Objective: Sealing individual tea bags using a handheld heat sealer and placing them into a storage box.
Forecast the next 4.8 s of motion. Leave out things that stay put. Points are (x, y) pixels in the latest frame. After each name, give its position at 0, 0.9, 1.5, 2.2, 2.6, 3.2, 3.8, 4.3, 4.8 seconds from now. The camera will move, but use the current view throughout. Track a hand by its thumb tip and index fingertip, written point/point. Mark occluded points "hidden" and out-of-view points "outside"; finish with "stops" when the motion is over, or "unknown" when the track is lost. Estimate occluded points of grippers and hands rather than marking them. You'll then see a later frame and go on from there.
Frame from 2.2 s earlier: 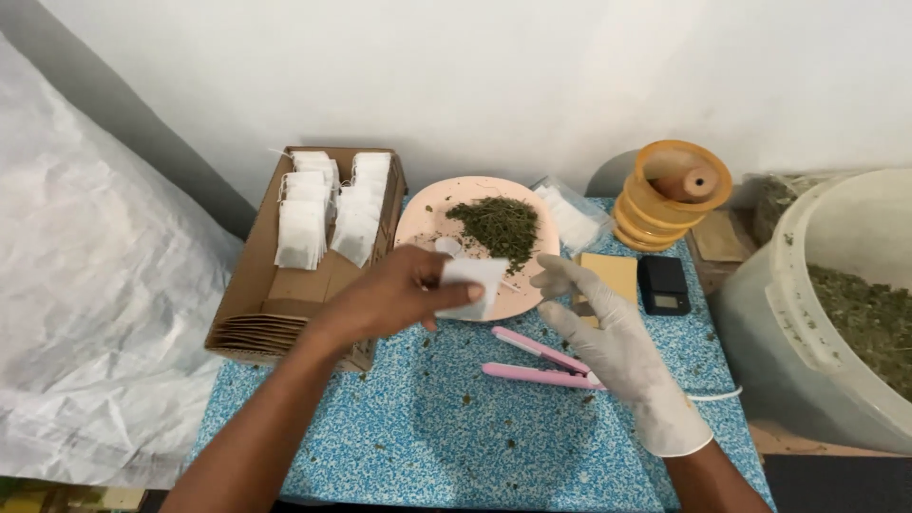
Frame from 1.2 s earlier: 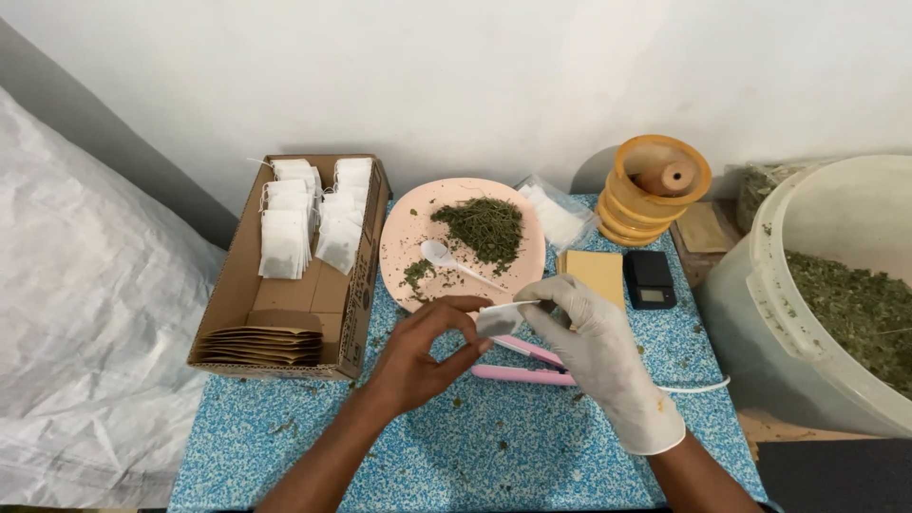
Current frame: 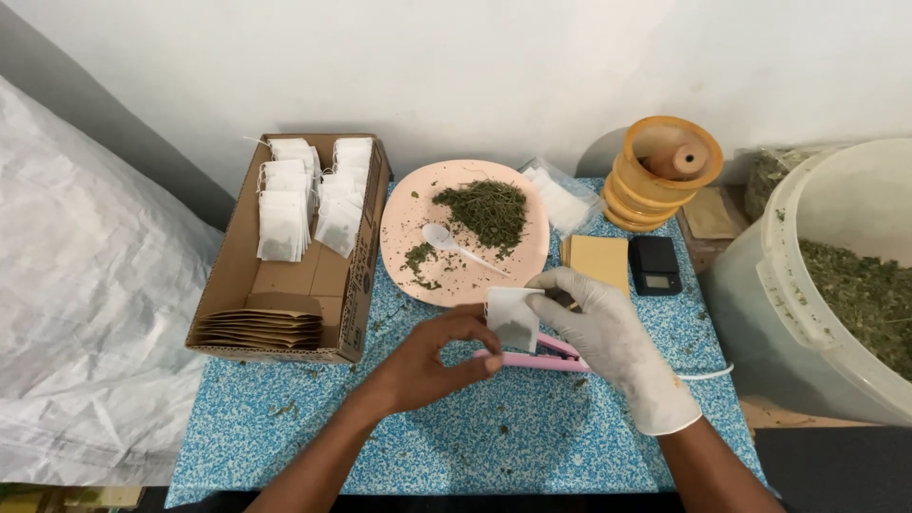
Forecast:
white filled tea bag: (513, 318) (517, 321) (529, 319) (503, 328) (495, 336) (459, 308) (472, 323) (493, 348) (495, 346)
pink handheld heat sealer: (542, 355) (542, 355) (542, 355) (542, 355) (542, 355) (535, 347) (564, 321) (529, 333) (527, 330)
left hand: (495, 362)/(500, 353) (466, 325)/(474, 277) (518, 379)/(512, 291) (499, 346)/(484, 268) (491, 342)/(481, 267) (455, 316)/(435, 246) (468, 335)/(459, 270) (488, 350)/(485, 286) (490, 348)/(485, 281)
right hand: (532, 304)/(529, 290) (532, 306)/(530, 291) (544, 300)/(538, 300) (519, 320)/(512, 307) (517, 317)/(517, 296) (530, 384)/(535, 328) (570, 351)/(554, 315) (527, 360)/(515, 321) (526, 352)/(512, 317)

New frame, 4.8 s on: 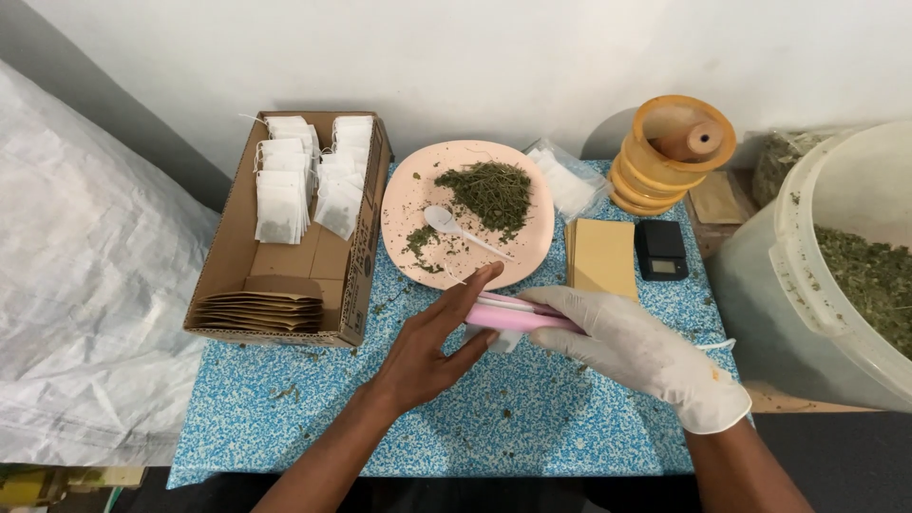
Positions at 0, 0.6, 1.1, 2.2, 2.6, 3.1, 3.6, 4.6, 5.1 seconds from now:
white filled tea bag: (499, 331) (495, 329) (492, 317) hidden hidden hidden hidden hidden (469, 314)
pink handheld heat sealer: (532, 315) (527, 315) (520, 304) (517, 316) (517, 316) (505, 309) (496, 313) (488, 324) (504, 306)
left hand: (493, 333)/(489, 264) (493, 335)/(483, 260) (475, 316)/(434, 243) (480, 322)/(481, 302) (478, 323)/(479, 298) (474, 323)/(469, 290) (489, 325)/(470, 299) (468, 310)/(467, 307) (446, 296)/(467, 300)
right hand: (530, 337)/(516, 302) (531, 334)/(514, 300) (527, 324)/(513, 287) (519, 335)/(502, 300) (521, 335)/(503, 300) (510, 323)/(499, 300) (497, 326)/(495, 304) (491, 344)/(471, 310) (498, 330)/(497, 288)

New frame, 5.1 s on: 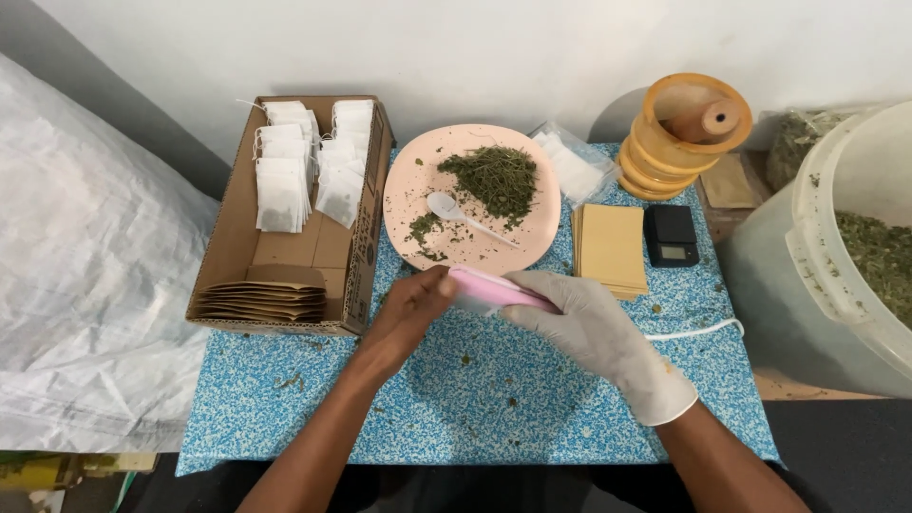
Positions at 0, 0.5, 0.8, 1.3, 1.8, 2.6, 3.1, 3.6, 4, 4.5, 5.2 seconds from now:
white filled tea bag: (475, 302) (479, 299) (478, 299) (483, 293) (497, 280) (498, 282) stops
pink handheld heat sealer: (510, 294) (515, 289) (514, 289) (516, 286) (529, 274) stops
left hand: (450, 284)/(471, 288) (475, 298)/(481, 301) (474, 296)/(481, 300) (484, 294)/(489, 297) (504, 282)/(511, 275) (505, 285)/(506, 288) (504, 285)/(504, 290) (509, 283)/(512, 290) (511, 283)/(515, 287) (507, 287)/(509, 290) (506, 282)/(504, 301)
right hand: (504, 318)/(502, 276) (505, 313)/(506, 277) (506, 310)/(501, 281) (507, 300)/(501, 285) (524, 286)/(513, 284) (524, 287)/(517, 292) (522, 298)/(529, 263) (524, 297)/(529, 257) (525, 295)/(530, 256) stops

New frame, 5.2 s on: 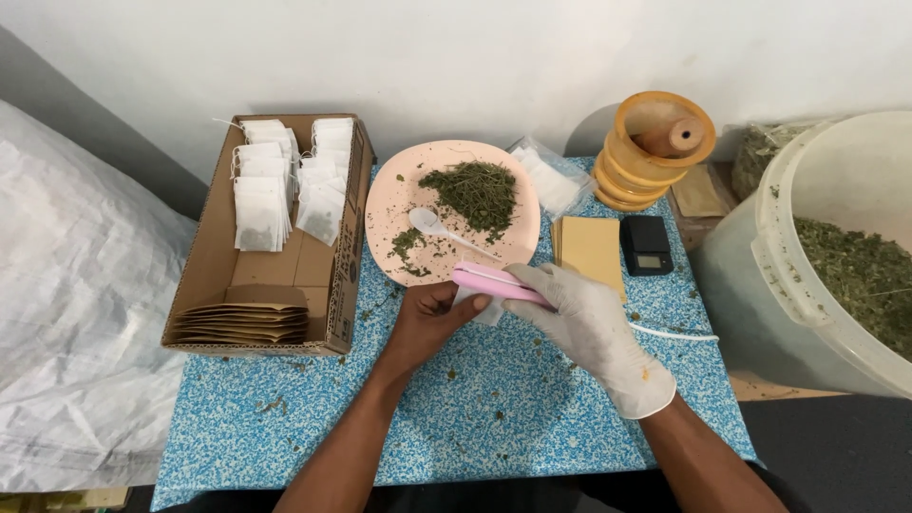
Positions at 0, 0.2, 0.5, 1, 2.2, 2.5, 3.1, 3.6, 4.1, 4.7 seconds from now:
left hand: (490, 297)/(488, 315) (496, 295)/(493, 313) (491, 297)/(494, 305) (493, 298)/(493, 310) (486, 308)/(487, 306) (488, 308)/(489, 305) (488, 306)/(489, 302) (495, 318)/(495, 302) (498, 319)/(499, 301) (496, 311)/(499, 307)

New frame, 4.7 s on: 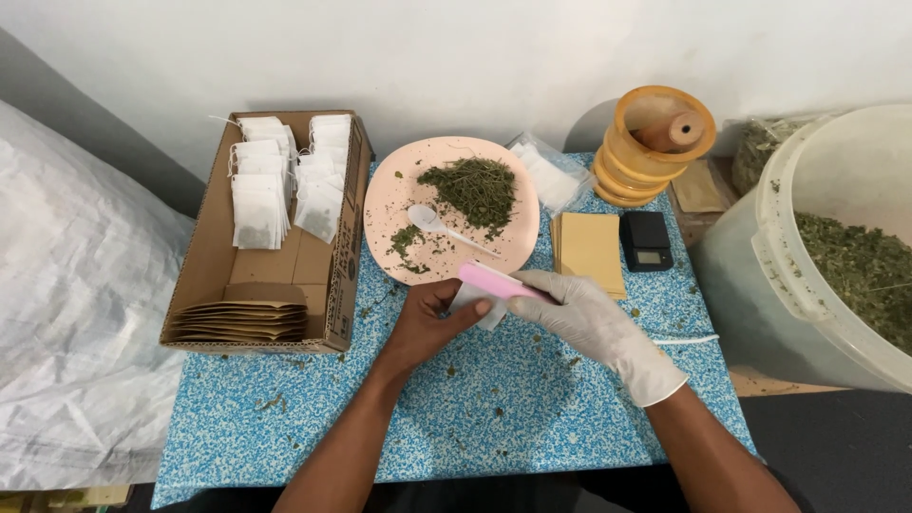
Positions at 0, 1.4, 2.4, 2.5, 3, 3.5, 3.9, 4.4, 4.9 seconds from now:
white filled tea bag: (480, 304) (480, 303) (479, 303) (478, 303) (479, 305) (475, 301) (451, 275) (424, 260) (429, 264)
pink handheld heat sealer: (516, 289) (513, 287) (512, 287) (511, 286) (512, 287) (513, 283) (533, 277) (516, 326) (515, 329)
left hand: (494, 307)/(497, 303) (487, 299)/(493, 292) (487, 296)/(494, 287) (486, 294)/(494, 285) (487, 293)/(495, 283) (482, 285)/(491, 281) (454, 273)/(459, 272) (425, 254)/(429, 247) (431, 256)/(438, 249)
right hand: (508, 309)/(511, 276) (506, 306)/(508, 266) (504, 304)/(505, 265) (505, 304)/(506, 265) (504, 305)/(505, 267) (509, 307)/(510, 261) (528, 305)/(530, 248) (506, 354)/(505, 303) (503, 356)/(504, 307)

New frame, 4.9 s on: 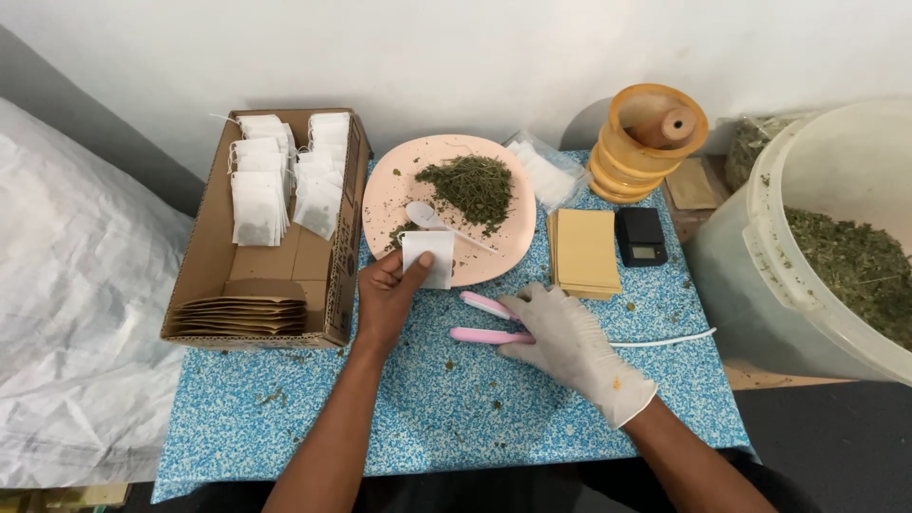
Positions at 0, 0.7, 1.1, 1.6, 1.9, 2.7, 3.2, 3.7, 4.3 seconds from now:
white filled tea bag: (428, 259) (429, 260) (428, 260) (429, 261) (431, 263) (435, 265) (446, 270) (451, 280) (455, 286)
brown paper envelope: (587, 249) (587, 249) (587, 249) (588, 253) (593, 262) (611, 245) (574, 259) (538, 282) (548, 266)
left hand: (430, 251)/(436, 245) (430, 252)/(435, 247) (429, 253)/(434, 248) (431, 254)/(436, 252) (432, 254)/(439, 253) (437, 257)/(443, 255) (446, 269)/(453, 264) (451, 277)/(460, 271) (456, 288)/(465, 282)
right hand: (502, 351)/(502, 302) (586, 291)/(591, 250) (588, 294)/(586, 275) (587, 293)/(595, 293) (586, 298)/(594, 293) (607, 257)/(610, 244) (586, 262)/(586, 249) (550, 296)/(546, 290) (576, 273)/(558, 266)

